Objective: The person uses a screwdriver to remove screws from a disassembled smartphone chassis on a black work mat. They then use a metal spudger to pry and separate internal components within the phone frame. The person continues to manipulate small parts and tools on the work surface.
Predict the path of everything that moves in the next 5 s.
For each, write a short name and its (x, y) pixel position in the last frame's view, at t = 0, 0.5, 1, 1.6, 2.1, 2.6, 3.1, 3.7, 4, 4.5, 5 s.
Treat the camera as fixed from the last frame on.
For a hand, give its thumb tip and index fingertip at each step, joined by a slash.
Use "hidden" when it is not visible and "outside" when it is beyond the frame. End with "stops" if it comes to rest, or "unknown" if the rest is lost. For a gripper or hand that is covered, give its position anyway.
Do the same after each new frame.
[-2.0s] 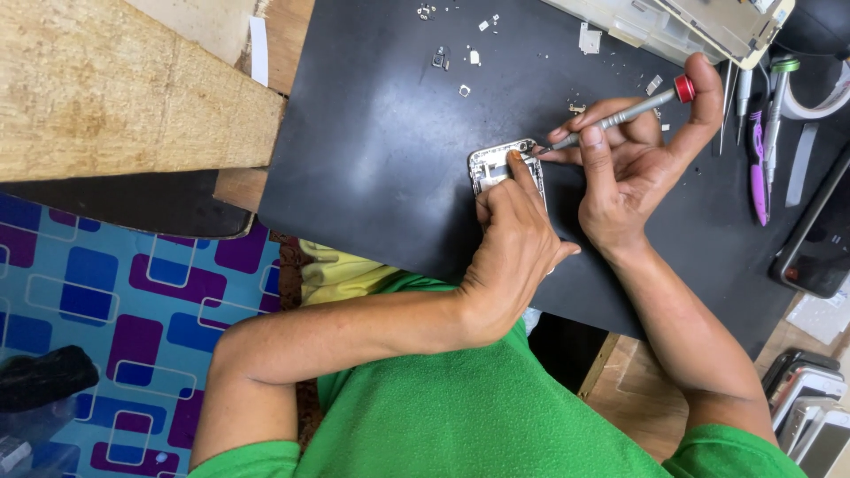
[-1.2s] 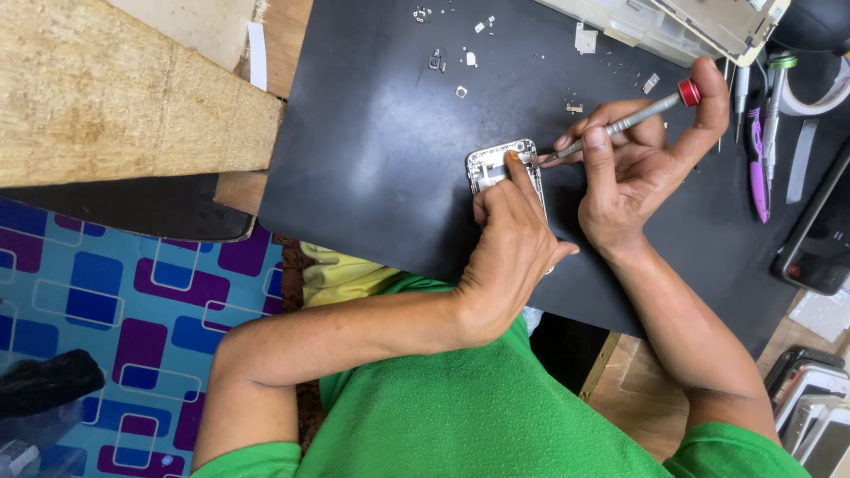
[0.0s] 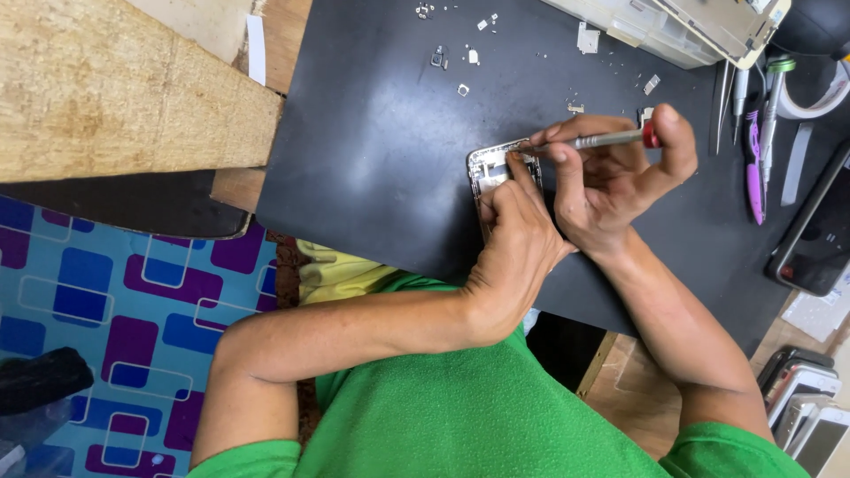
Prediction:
silver precision screwdriver with red cap: (592, 141) (582, 143) (577, 143) (549, 138) (549, 141) (550, 139) (555, 144) (572, 133) (587, 137) (588, 135) (578, 138)
left hand: (570, 229)/(521, 159) (536, 199)/(512, 172) (527, 199)/(514, 204) (580, 242)/(511, 232) (578, 243)/(507, 233) (577, 241)/(508, 230) (577, 242)/(507, 230) (578, 242)/(505, 225) (575, 234)/(513, 164) (570, 240)/(510, 157) (562, 247)/(515, 181)
right hand: (562, 143)/(658, 118) (552, 145)/(639, 125) (549, 146)/(633, 125) (533, 146)/(578, 97) (524, 147)/(568, 107) (526, 143)/(578, 101) (530, 147)/(588, 111) (531, 145)/(605, 100) (553, 139)/(646, 103) (559, 138)/(650, 111) (550, 142)/(634, 119)

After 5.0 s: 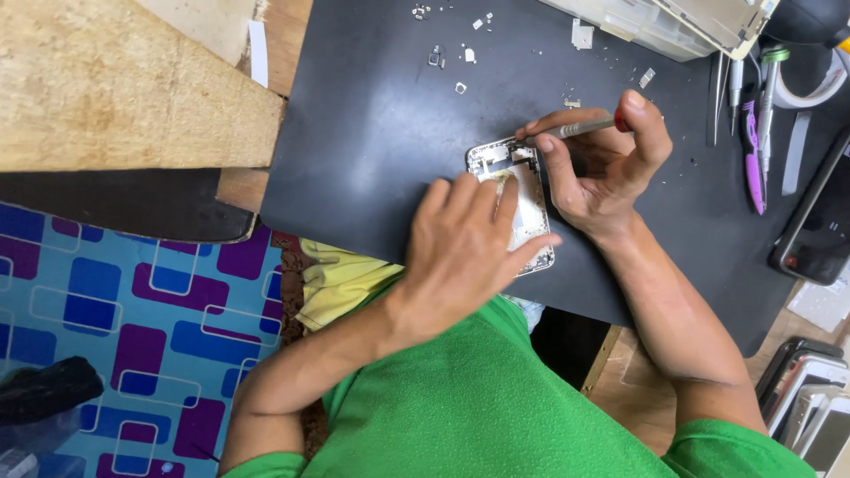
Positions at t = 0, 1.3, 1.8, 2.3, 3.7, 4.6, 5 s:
silver precision screwdriver with red cap: (572, 129) (611, 102) (615, 78) (620, 80) (565, 132) (564, 127) (558, 134)
left hand: (562, 239)/(512, 174) (538, 210)/(509, 146) stops
right hand: (546, 134)/(625, 107) (584, 102)/(698, 60) (598, 77)/(709, 31) (595, 80)/(715, 37) (546, 139)/(604, 114) (538, 131)/(594, 107) (540, 130)/(597, 113)

